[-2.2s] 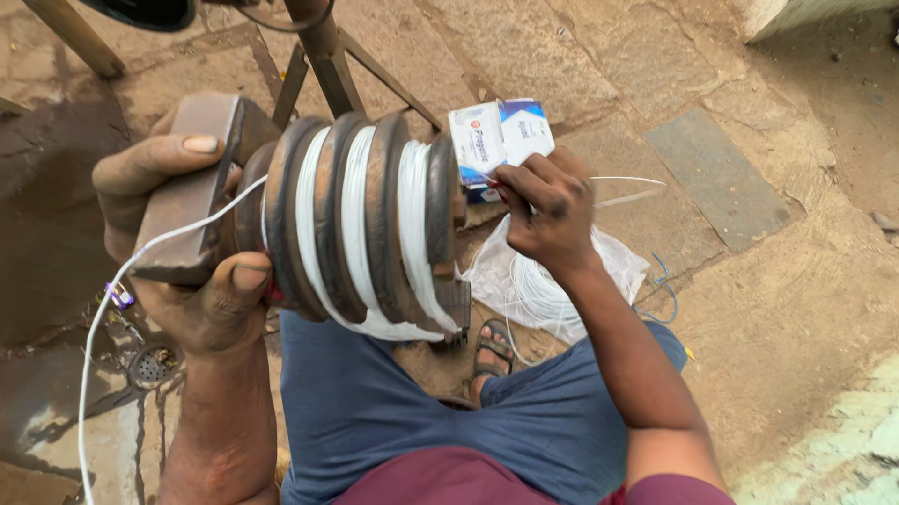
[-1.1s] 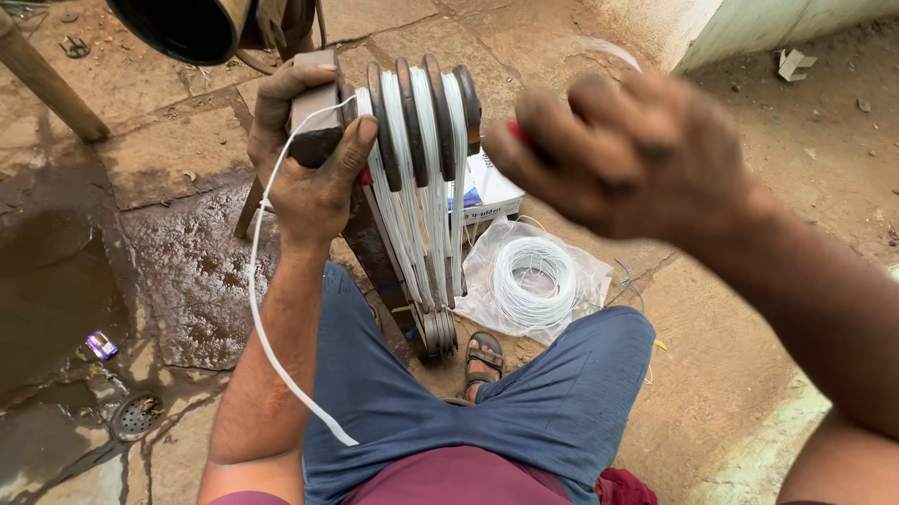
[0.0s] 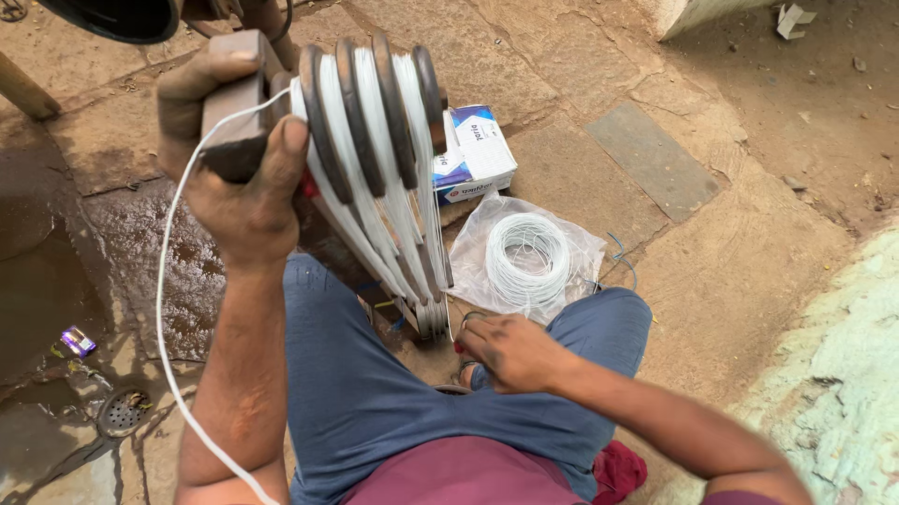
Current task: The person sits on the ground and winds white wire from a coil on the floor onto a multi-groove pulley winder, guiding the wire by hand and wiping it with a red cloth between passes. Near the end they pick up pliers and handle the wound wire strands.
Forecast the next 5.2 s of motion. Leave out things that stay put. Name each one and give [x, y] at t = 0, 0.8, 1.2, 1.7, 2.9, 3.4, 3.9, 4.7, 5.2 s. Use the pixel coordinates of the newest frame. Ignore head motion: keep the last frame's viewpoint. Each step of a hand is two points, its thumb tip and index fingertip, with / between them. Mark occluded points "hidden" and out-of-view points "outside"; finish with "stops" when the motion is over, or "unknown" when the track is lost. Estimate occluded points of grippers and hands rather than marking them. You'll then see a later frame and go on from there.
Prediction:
small red cloth: [459, 345] [463, 307] [464, 294] [467, 298] [492, 307] [480, 344] [485, 365] [450, 279] [544, 275]
white wire strand: [451, 325] [427, 63] [452, 292] [460, 289] [469, 299] [462, 327] [459, 348] [431, 266] [500, 308]
left hand: [300, 135]/[247, 75] [325, 133]/[277, 70] [330, 106]/[282, 42] [387, 123]/[349, 75] unknown
right hand: [475, 359]/[467, 343] [441, 93]/[444, 83] [469, 298]/[463, 291] [466, 302]/[461, 295] [501, 318]/[492, 305] [479, 346]/[473, 341] [476, 367]/[473, 363] [448, 279]/[446, 276] [478, 327]/[477, 322]

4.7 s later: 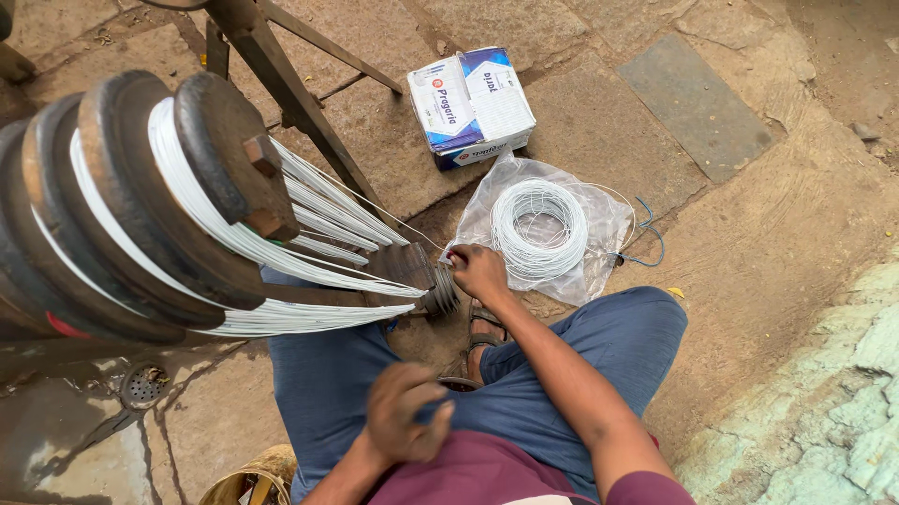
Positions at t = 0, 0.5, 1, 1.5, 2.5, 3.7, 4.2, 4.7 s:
small red cloth: [454, 258] [559, 253] [665, 247] hidden hidden [580, 257] [523, 288] [519, 293]
white wire strand: [433, 244] [509, 292] [507, 305] [541, 314] [543, 324] [538, 308] [529, 318] [528, 322]
left hand: [440, 399]/[431, 385] [495, 292]/[476, 270] [479, 329]/[483, 319] [486, 344]/[502, 329] [482, 360]/[495, 348] [482, 357]/[495, 340] [493, 338]/[499, 329] [493, 340]/[497, 332]
right hand: [452, 259]/[449, 254] [485, 309]/[484, 304] [659, 245]/[663, 244] [546, 237]/[547, 236] [545, 257]/[550, 255] [572, 243]/[575, 241] [519, 283]/[522, 259] [508, 285]/[512, 275]

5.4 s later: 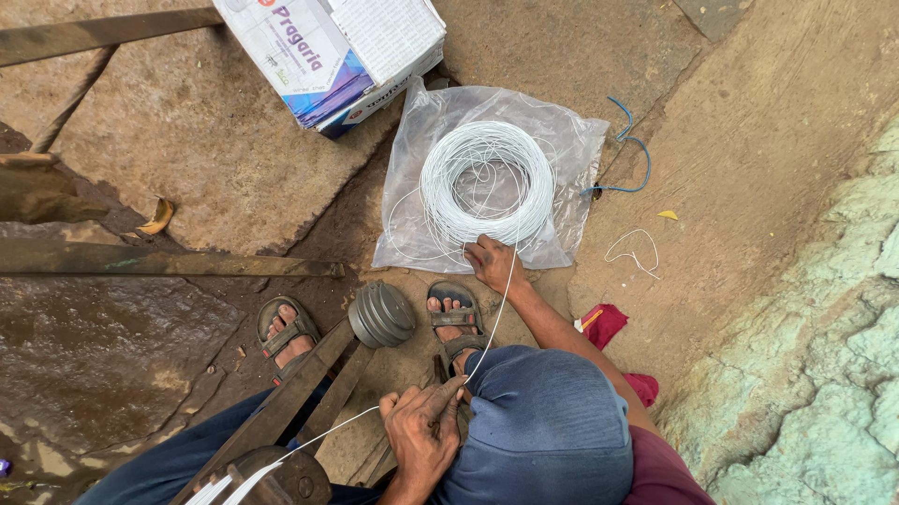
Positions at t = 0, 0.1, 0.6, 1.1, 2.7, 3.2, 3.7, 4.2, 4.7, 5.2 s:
small red cloth: hidden hidden hidden [538, 252] [550, 255] [531, 252] [524, 205] [526, 193] [527, 182] [507, 225]
white wire strand: [496, 323] [496, 323] [495, 319] [495, 314] [444, 292] [434, 279] [432, 276] [430, 313] [434, 316] [437, 318]
right hand: [466, 260]/[469, 253] [465, 256]/[469, 251] [485, 241]/[489, 237] [540, 223]/[504, 243] [550, 273]/[527, 265] [541, 261]/[508, 267] [523, 197]/[510, 211] [486, 184]/[490, 182] [509, 175]/[514, 167] [494, 210]/[498, 197]

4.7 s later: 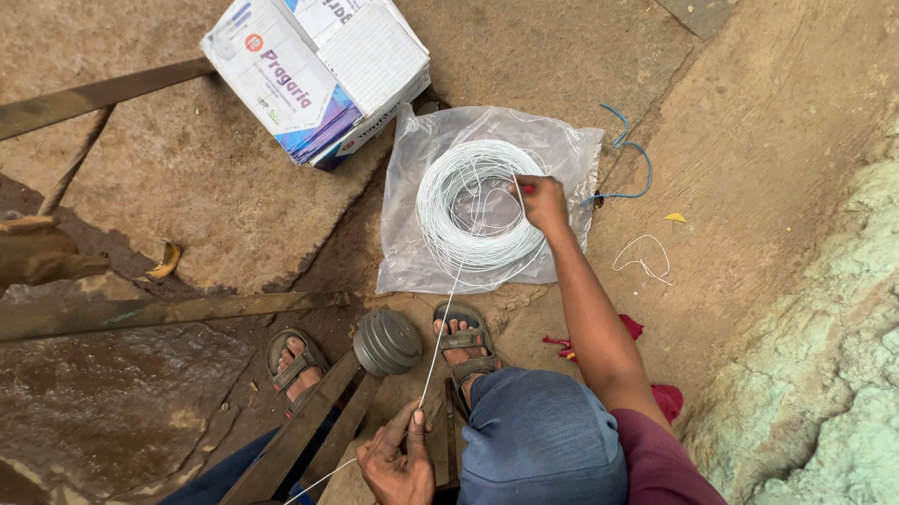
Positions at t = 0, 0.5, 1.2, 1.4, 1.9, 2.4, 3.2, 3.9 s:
small red cloth: [527, 188] [509, 233] [526, 206] [504, 207] [510, 220] [515, 233] [476, 220] [505, 235]
right hand: [507, 183]/[512, 174] [494, 219]/[498, 206] [506, 194]/[508, 184] [490, 202]/[503, 171] [486, 177]/[490, 178] [491, 240]/[499, 227] [459, 227]/[467, 216] [495, 207]/[485, 215]

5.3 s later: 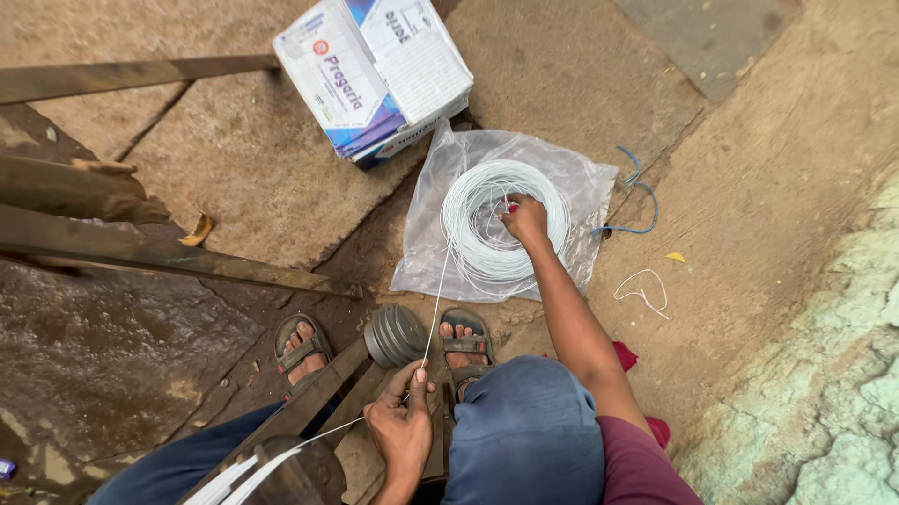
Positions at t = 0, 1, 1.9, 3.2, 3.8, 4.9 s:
small red cloth: [513, 208] [496, 208] hidden [382, 322] [377, 348] hidden
white wire strand: [437, 306] [432, 312] [429, 304] [395, 340] [385, 352] [366, 330]
left hand: [421, 372]/[420, 363] [410, 384]/[411, 375] [415, 350]/[412, 343] [455, 360]/[452, 355] [458, 355]/[452, 342] outside
right hand: [499, 214]/[506, 195] [490, 186]/[489, 203] [548, 178]/[554, 180] [382, 330]/[375, 309] [384, 357]/[368, 342] [372, 334]/[363, 319]

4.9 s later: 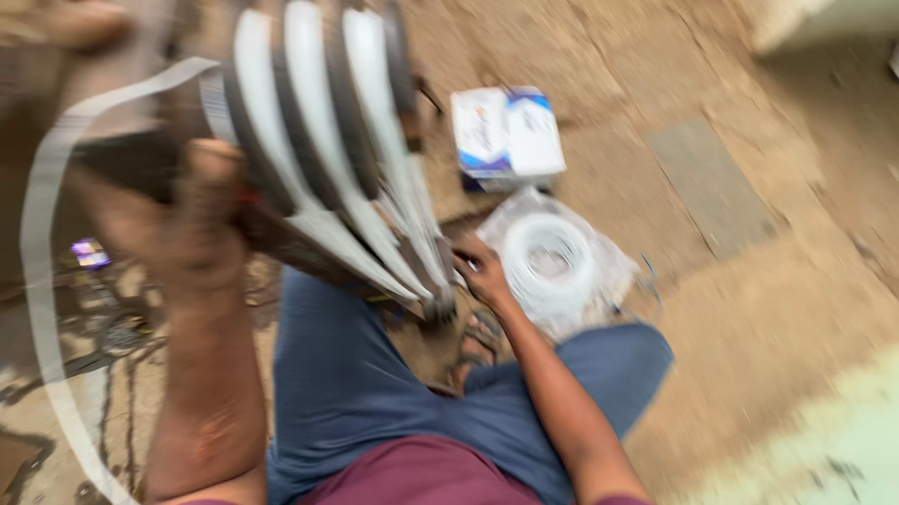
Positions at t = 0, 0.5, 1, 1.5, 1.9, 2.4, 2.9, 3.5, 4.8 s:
small red cloth: hidden hidden [481, 335] [609, 157] [508, 262] [469, 302] [529, 311] [550, 131] hidden
white wire strand: [449, 250] [470, 248] [476, 314] [581, 193] [548, 13] [461, 293] [514, 305] [535, 165] hidden
left hand: [217, 142]/[136, 99] [341, 61]/outside [396, 24]/outside [440, 24]/outside [440, 59]/outside [401, 38]/outside [426, 19]/outside [477, 33]/outside [489, 42]/outside
right hand: [453, 254]/[451, 241] [462, 240]/[471, 237] [498, 354]/[486, 328] [602, 153]/[602, 130] [545, 47]/[543, 19] [462, 306]/[462, 299] [567, 339]/[543, 302] [560, 153]/[563, 136] unknown

